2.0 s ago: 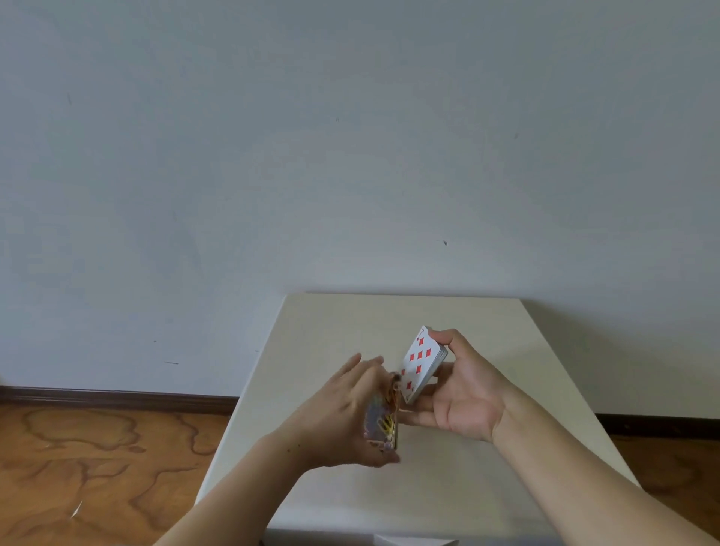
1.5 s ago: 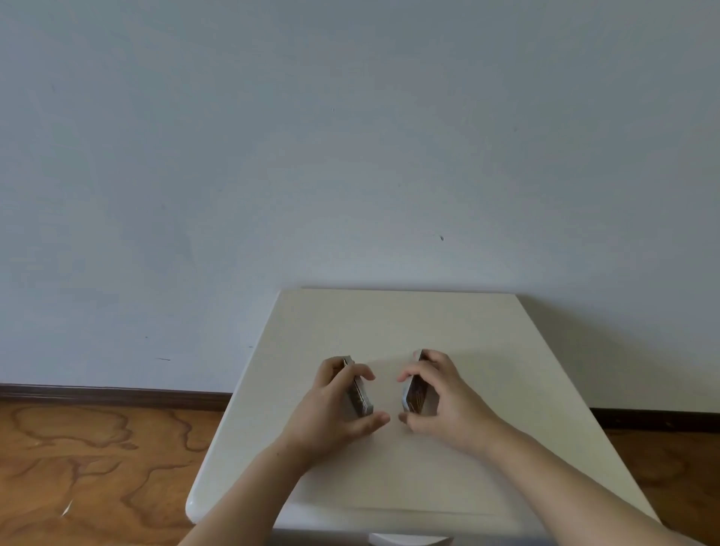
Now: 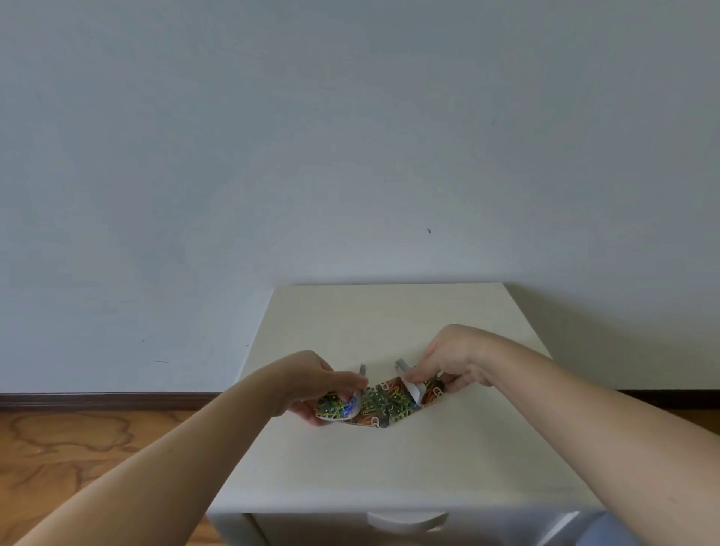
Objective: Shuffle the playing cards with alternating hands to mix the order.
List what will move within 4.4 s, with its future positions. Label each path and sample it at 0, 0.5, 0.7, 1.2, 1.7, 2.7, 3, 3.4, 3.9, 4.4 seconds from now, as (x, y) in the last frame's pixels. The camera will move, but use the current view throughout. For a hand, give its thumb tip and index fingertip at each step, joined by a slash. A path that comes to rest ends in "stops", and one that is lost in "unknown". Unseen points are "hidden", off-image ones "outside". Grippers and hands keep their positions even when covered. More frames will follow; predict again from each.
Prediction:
deck of playing cards: (377, 403) (379, 382) (376, 373) (379, 378) (389, 374) (376, 354) (356, 337) (332, 343) (313, 353) (344, 351)
left hand: (368, 384)/(346, 404) (358, 392)/(343, 349) (351, 393)/(346, 358) (359, 394)/(359, 348) (365, 352)/(378, 347) (394, 353)/(369, 307) (336, 310)/(349, 296) (286, 310)/(302, 305) (275, 328)/(289, 320) (313, 312)/(349, 307)
right hand: (404, 382)/(418, 371) (406, 371)/(407, 328) (410, 368)/(395, 339) (403, 389)/(388, 342) (383, 365)/(378, 342) (377, 316)/(357, 348) (335, 350)/(360, 341) (348, 378)/(378, 341) (356, 373)/(367, 344) (366, 297)/(354, 316)

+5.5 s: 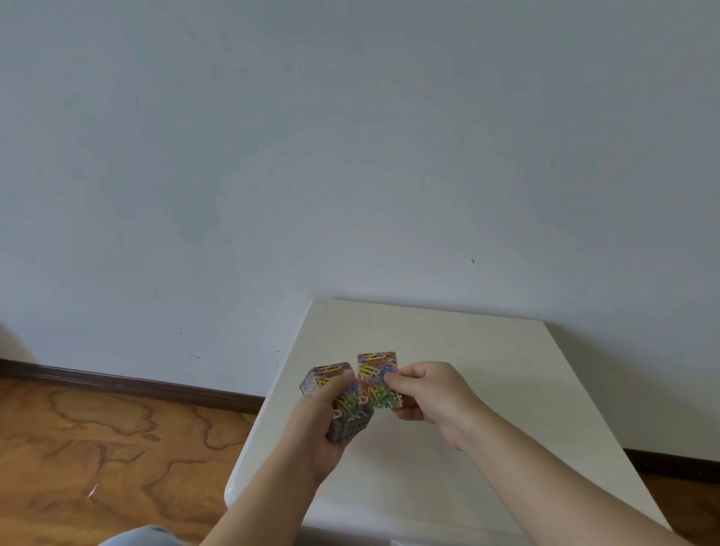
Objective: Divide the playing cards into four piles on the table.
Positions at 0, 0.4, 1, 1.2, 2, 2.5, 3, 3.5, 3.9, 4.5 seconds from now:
deck of playing cards: (336, 401) (346, 408) (414, 407) (432, 402) (318, 397) (383, 403) (438, 412) (384, 406) (335, 410) (416, 418)
colorful playing card: hidden (374, 392) (452, 393) (479, 394) (479, 394) hidden hidden hidden hidden hidden
colorful playing card: hidden hidden (455, 397) (501, 380) (543, 425) (543, 425) (543, 425) hidden hidden hidden
colorful playing card: hidden hidden hidden hidden hidden hidden (517, 385) (555, 418) stops
colorful playing card: hidden hidden hidden hidden hidden hidden hidden (413, 385) (374, 381) (374, 381)
left hand: (357, 380)/(361, 379) (368, 399)/(374, 388) (438, 401)/(439, 399) (445, 380)/(450, 385) (322, 386)/(329, 379) (396, 398)/(398, 389) (452, 395)/(454, 395) (414, 391)/(411, 389) (346, 402)/(348, 392) (436, 413)/(436, 411)
right hand: (384, 378)/(385, 385) (382, 370)/(384, 391) (450, 377)/(448, 379) (505, 376)/(503, 365) (398, 369)/(412, 384) (454, 381)/(466, 388) (510, 381)/(512, 382) (417, 385)/(418, 365) (382, 362)/(384, 377) (449, 386)/(451, 394)

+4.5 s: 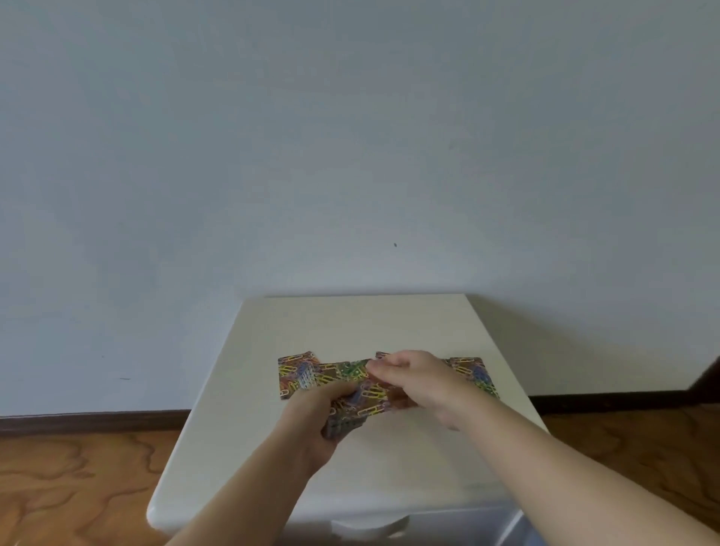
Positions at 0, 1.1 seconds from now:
deck of playing cards: (341, 401) (245, 394)
colorful playing card: (369, 387) (458, 386)
left hand: (359, 392)/(359, 390) (254, 375)/(283, 377)
right hand: (367, 365)/(373, 372) (241, 441)/(264, 409)

